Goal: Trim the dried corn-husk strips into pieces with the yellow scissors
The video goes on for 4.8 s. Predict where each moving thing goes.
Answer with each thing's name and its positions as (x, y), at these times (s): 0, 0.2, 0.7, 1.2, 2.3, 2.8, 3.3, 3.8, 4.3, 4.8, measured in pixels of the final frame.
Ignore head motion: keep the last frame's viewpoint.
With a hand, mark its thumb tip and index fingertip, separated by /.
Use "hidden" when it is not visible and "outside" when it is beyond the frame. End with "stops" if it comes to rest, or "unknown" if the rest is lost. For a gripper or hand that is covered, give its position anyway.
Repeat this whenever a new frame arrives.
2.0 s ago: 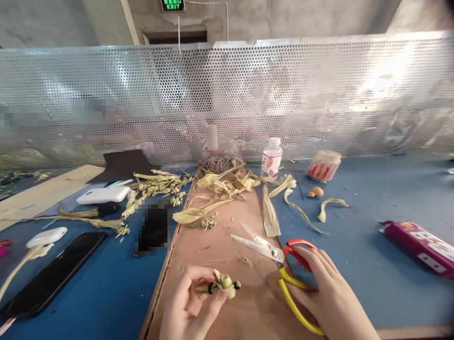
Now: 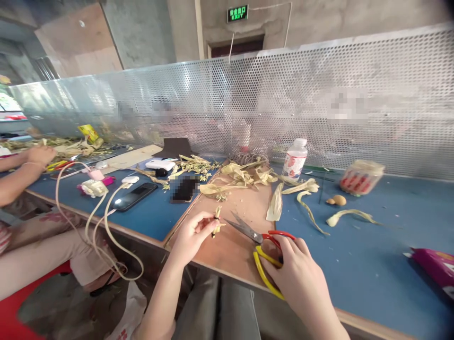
scissors with yellow and red handles: (260, 240) (259, 240) (263, 236) (268, 231) (270, 231) (262, 251) (260, 256) stops
small tied corn-husk figure: (217, 222) (217, 223) (214, 227) (214, 228) (211, 221) (216, 231) stops
left hand: (218, 222)/(218, 221) (218, 223)/(219, 223) (215, 225)/(218, 225) (213, 227)/(218, 227) (211, 222)/(213, 221) (213, 229)/(217, 229) (215, 233)/(219, 233) stops
right hand: (266, 254)/(272, 239) (266, 254)/(273, 241) (266, 247)/(275, 238) (268, 244)/(278, 235) (270, 247)/(281, 235) (268, 264)/(271, 238) (269, 266)/(268, 245) stops

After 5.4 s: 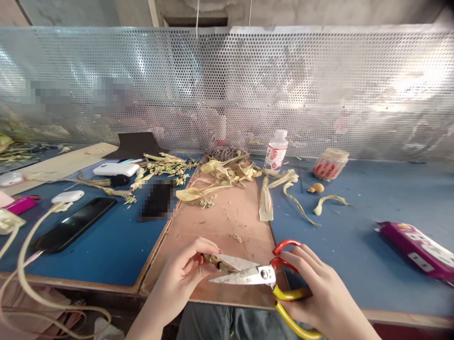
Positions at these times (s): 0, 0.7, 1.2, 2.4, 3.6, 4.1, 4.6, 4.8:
small tied corn-husk figure: (215, 262) (216, 263) (216, 263) (213, 257) (205, 257) stops
left hand: (215, 262)/(218, 259) (215, 263)/(220, 260) (215, 264)/(220, 262) (214, 262)/(216, 259) (212, 263)/(208, 250) (209, 262)/(209, 249) stops
right hand: (281, 287)/(277, 258) (284, 287)/(277, 259) (283, 288)/(275, 261) (275, 290)/(272, 263) (278, 289)/(272, 266) stops

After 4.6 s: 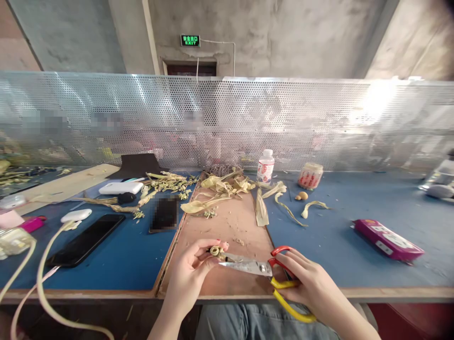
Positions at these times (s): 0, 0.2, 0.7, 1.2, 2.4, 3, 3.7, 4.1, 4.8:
scissors with yellow and red handles: (266, 269) (266, 270) (264, 270) (264, 269) (264, 272) (264, 270) (263, 271) (291, 262) (270, 281)
right hand: (278, 280)/(272, 260) (277, 281)/(272, 261) (279, 281)/(273, 263) (274, 282)/(272, 264) (282, 284)/(272, 265) (282, 284)/(272, 265) (276, 283)/(273, 266) (294, 281)/(295, 258) (278, 301)/(282, 277)

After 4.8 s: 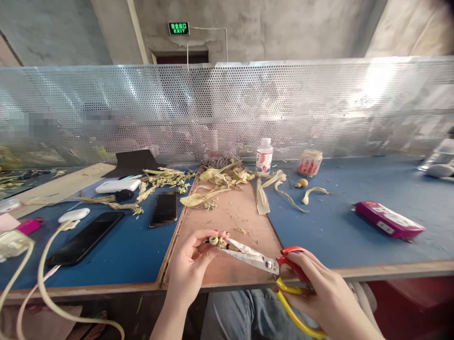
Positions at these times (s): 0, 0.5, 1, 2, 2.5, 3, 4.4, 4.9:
scissors with yellow and red handles: (272, 266) (269, 264) (266, 264) (282, 276) (281, 277) (279, 276) (276, 271) (266, 265)
right hand: (281, 284)/(284, 262) (277, 281)/(281, 258) (275, 279)/(278, 256) (294, 293)/(294, 267) (296, 295)/(294, 270) (294, 294)/(290, 268) (291, 287)/(290, 266) (279, 282)/(279, 262)

